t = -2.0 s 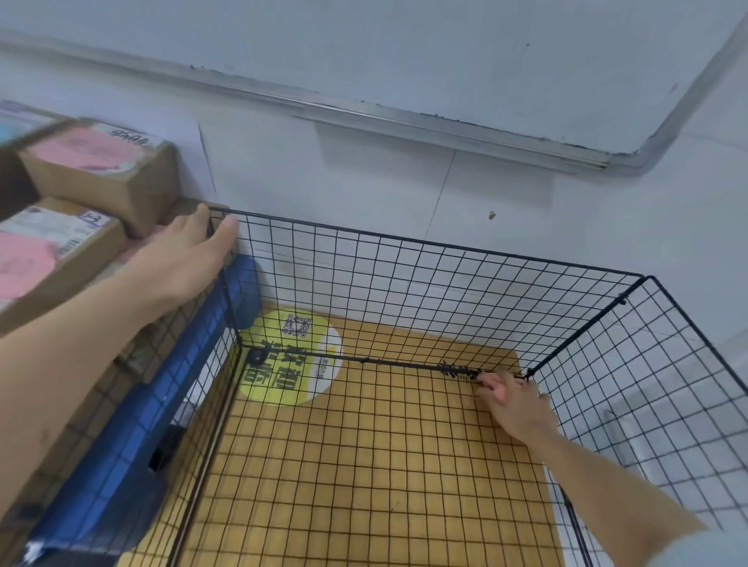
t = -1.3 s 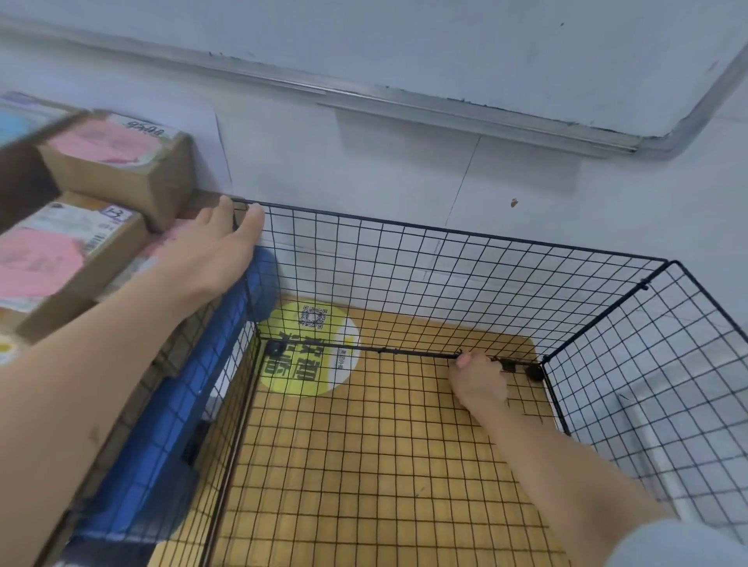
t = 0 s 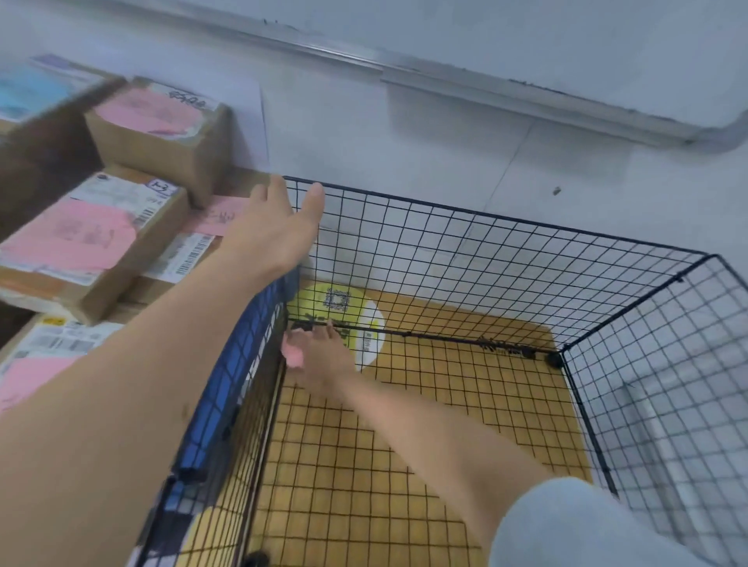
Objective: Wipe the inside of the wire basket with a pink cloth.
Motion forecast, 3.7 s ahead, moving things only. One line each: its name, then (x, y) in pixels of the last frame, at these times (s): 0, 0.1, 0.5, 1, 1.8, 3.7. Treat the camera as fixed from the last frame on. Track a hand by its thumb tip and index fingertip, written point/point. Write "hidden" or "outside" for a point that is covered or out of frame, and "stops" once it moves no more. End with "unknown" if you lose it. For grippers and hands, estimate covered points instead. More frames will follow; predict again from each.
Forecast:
pink cloth: (292, 351) (300, 375) (453, 401) (556, 426) (287, 437) (413, 486)
right hand: (301, 368)/(291, 336) (318, 383)/(298, 352) (464, 424)/(438, 382) (549, 440)/(552, 402) (284, 455)/(274, 436) (407, 528)/(397, 471)

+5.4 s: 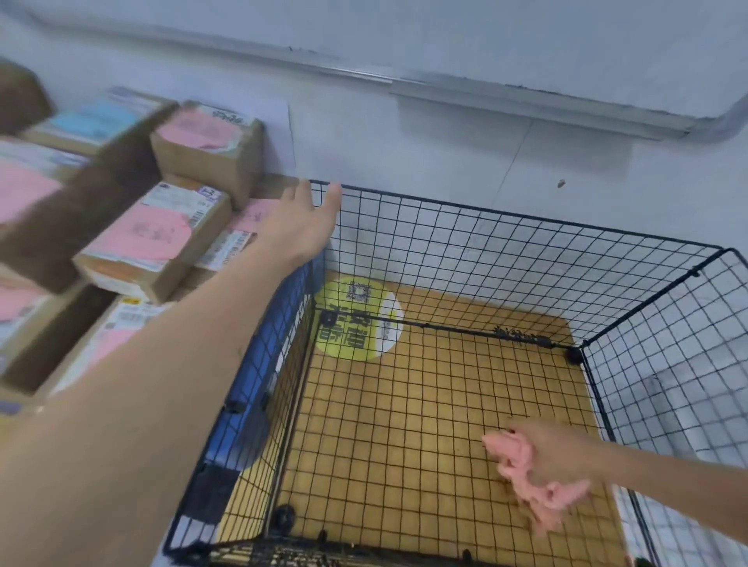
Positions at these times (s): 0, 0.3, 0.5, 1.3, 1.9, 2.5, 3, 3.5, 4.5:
pink cloth: (526, 476) (427, 389) (423, 391) (385, 337) (313, 248) (318, 307) (314, 349) (294, 331) (292, 414)
left hand: (338, 185)/(305, 176) (340, 188)/(304, 179) (341, 188)/(305, 177) (312, 188)/(308, 185) (296, 194)/(308, 192) (292, 208)/(288, 197) (300, 212)/(293, 199) (287, 213)/(281, 209) (307, 223)/(291, 206)
right hand: (509, 484)/(482, 455) (437, 409)/(411, 348) (409, 409)/(419, 347) (379, 348)/(376, 304) (297, 263)/(294, 214) (303, 322)/(309, 272) (297, 347)/(304, 316) (269, 349)/(269, 308) (275, 434)/(269, 382)

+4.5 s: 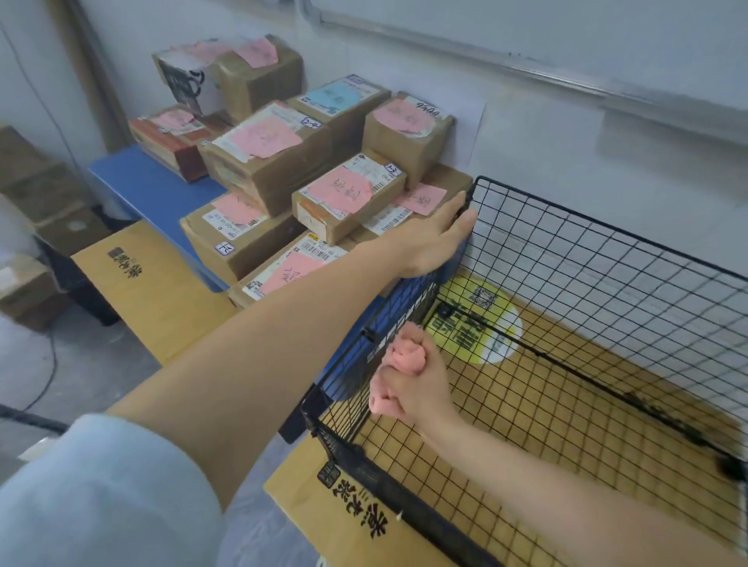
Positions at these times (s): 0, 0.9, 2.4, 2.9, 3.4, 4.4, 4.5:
pink cloth: (397, 371) (367, 424) (415, 352) (425, 311) (467, 394) (469, 350) (464, 340)
black wire basket: (549, 392) (549, 392) (621, 499) (603, 499) (608, 494) (551, 404) (548, 404)
left hand: (471, 212)/(459, 195) (470, 215)/(460, 194) (633, 247)/(616, 220) (637, 249)/(622, 239) (519, 274)/(493, 249) (517, 261)/(516, 190) (519, 255)/(521, 189)
right hand: (378, 380)/(389, 336) (353, 459)/(360, 415) (404, 363)/(410, 354) (399, 321)/(418, 290) (439, 393)/(466, 349) (447, 351)/(468, 321) (445, 341)/(466, 313)

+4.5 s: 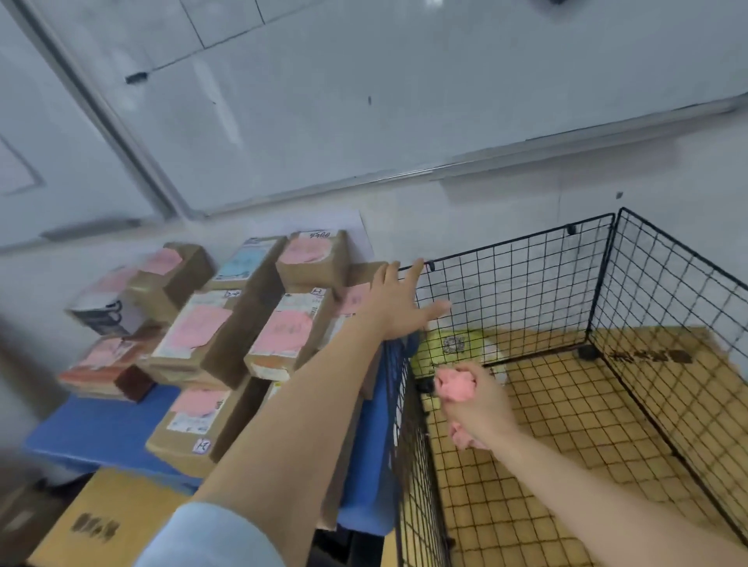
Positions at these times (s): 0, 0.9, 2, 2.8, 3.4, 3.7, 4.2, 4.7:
pink cloth: (456, 395) (427, 297) (418, 291) (435, 408) (429, 434) (442, 488) (415, 441) (436, 503)
black wire basket: (567, 403) (573, 419) stops
left hand: (449, 303)/(420, 256) (447, 231)/(439, 227) (435, 229)/(445, 262) (444, 279)/(413, 265) (436, 314)/(408, 295) (437, 323)/(407, 301) (426, 321)/(408, 306) (427, 322)/(410, 307)
right hand: (441, 406)/(442, 370) (414, 294)/(409, 272) (400, 301)/(398, 275) (424, 411)/(417, 386) (420, 455)/(412, 430) (427, 518)/(429, 472) (401, 449)/(395, 429) (422, 530)/(419, 478)

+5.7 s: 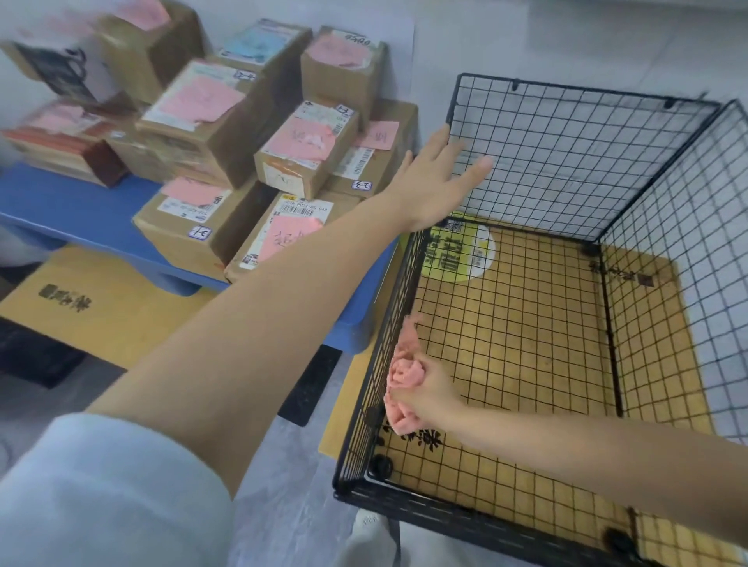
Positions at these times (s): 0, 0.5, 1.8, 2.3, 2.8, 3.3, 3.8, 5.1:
pink cloth: (406, 378) (427, 362) (393, 450) hidden hidden hidden hidden (428, 262)
black wire basket: (532, 321) (532, 321) (532, 321) hidden hidden hidden hidden (546, 301)
right hand: (383, 396)/(390, 357) (400, 391)/(402, 359) (383, 481)/(369, 456) unknown

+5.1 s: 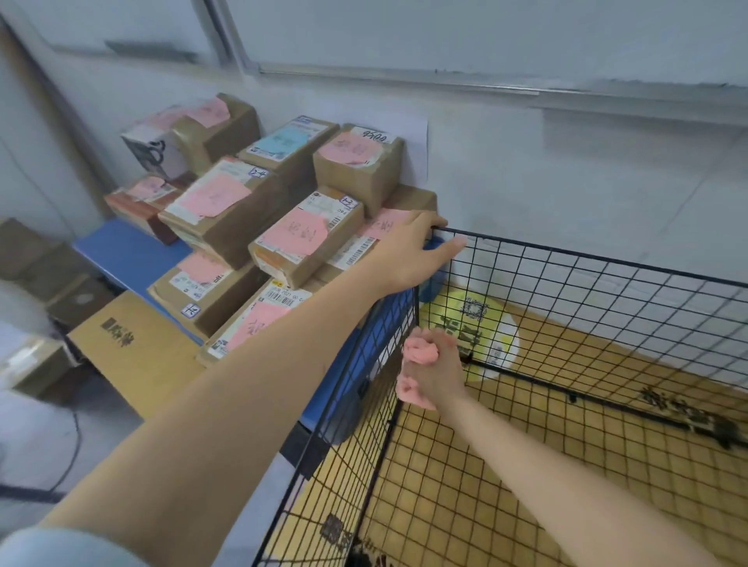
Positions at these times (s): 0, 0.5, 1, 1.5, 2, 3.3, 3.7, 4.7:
pink cloth: (417, 364) (402, 326) (397, 401) (362, 406) (373, 482) (371, 508) (506, 442) (43, 374)
left hand: (458, 239)/(440, 223) (462, 223)/(441, 216) (432, 264)/(412, 233) (414, 263)/(410, 240) (413, 280)/(405, 251) (417, 296)/(402, 250) (345, 300)/(343, 246) outside
right hand: (402, 367)/(406, 331) (372, 346)/(381, 315) (379, 411)/(383, 389) (330, 433)/(336, 391) (347, 497)/(354, 481) (361, 546)/(356, 477) (480, 466)/(511, 379) (26, 394)/(39, 338)

